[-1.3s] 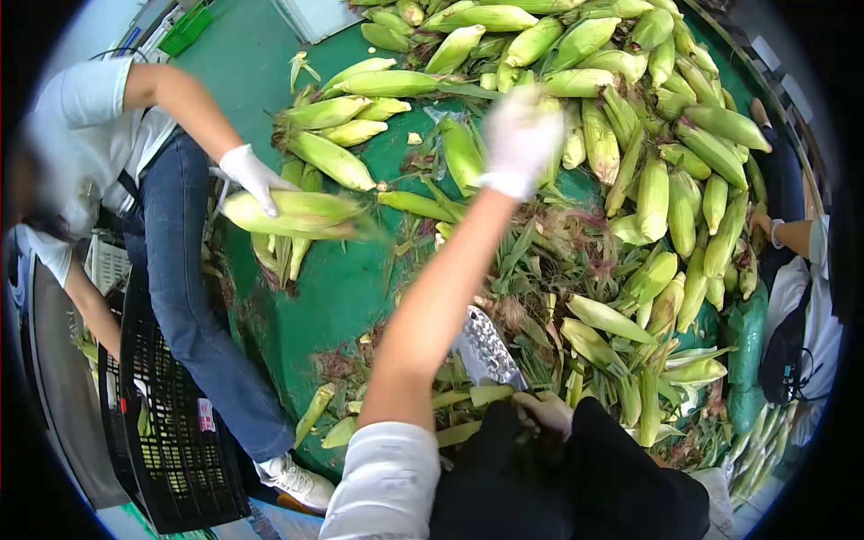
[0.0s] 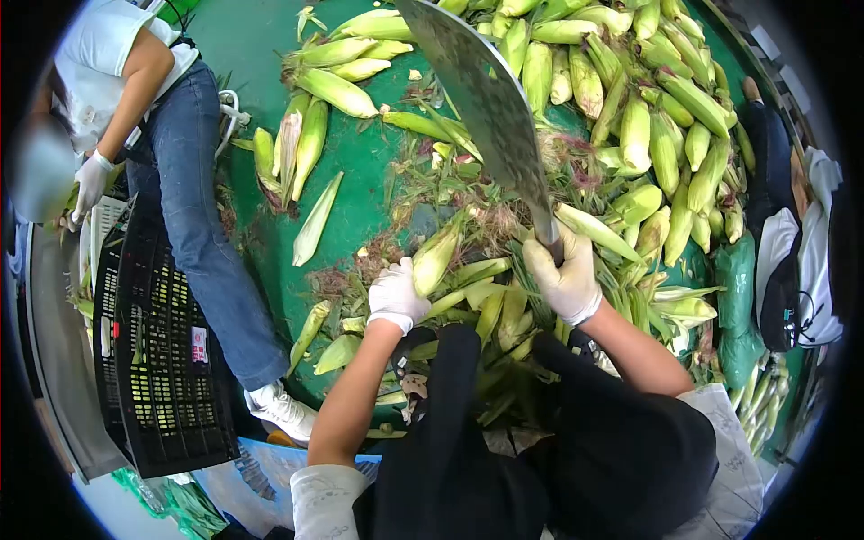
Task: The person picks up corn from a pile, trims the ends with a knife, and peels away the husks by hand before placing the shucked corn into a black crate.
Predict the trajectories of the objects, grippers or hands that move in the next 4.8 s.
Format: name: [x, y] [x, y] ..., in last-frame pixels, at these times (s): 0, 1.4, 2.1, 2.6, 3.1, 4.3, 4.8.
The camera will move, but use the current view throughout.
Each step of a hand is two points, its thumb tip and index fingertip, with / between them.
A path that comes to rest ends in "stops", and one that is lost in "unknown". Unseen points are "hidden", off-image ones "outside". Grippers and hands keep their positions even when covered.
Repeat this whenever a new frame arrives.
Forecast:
steel cleaver with dark handle: [486, 115] [485, 234] [485, 234] [485, 234] [479, 236] [497, 215] [460, 205]
pale green ear of corn: [437, 256] [504, 173] hidden hidden hidden hidden hidden
green ear of corn: [311, 139] [311, 139] [308, 131] [318, 186] [406, 234] [373, 248] [417, 255]
left hand: [422, 299]/[405, 269] [458, 130]/[497, 134] [310, 157]/[297, 138] [312, 224]/[302, 237] [386, 297]/[371, 292] [393, 260]/[376, 213] [401, 297]/[378, 266]
right hand: [521, 245]/[528, 251] [542, 305]/[542, 294] [508, 293]/[520, 278] [537, 294]/[533, 281] [534, 256]/[539, 241] [530, 273]/[538, 266] [500, 268]/[509, 254]

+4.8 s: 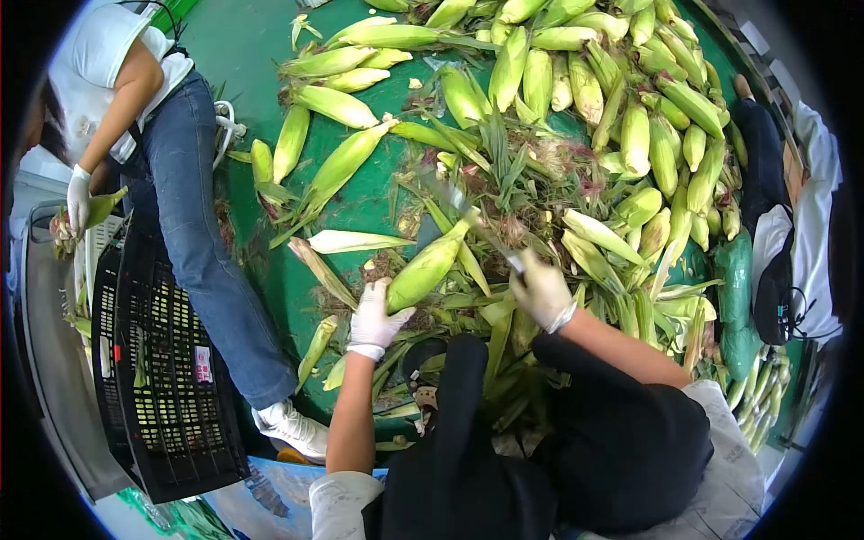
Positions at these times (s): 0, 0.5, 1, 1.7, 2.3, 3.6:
steel cleaver with dark handle: [468, 216] [500, 262] [506, 298] [503, 295] [501, 113] [505, 244]
green ear of corn: [427, 267] [427, 284] [464, 196] [693, 128] stops
green ear of corn with stalk: [344, 162] [344, 162] [344, 162] [345, 164] [434, 280] [432, 261]
left hand: [412, 310]/[387, 279] [392, 307]/[400, 312] [412, 216]/[423, 223] [321, 207]/[310, 191] [411, 336]/[412, 329] [428, 300]/[410, 273]
right hand: [513, 278]/[521, 264] [542, 315]/[552, 298] [558, 336]/[561, 331] [559, 337]/[560, 322] [522, 229]/[540, 220] [536, 297]/[547, 297]

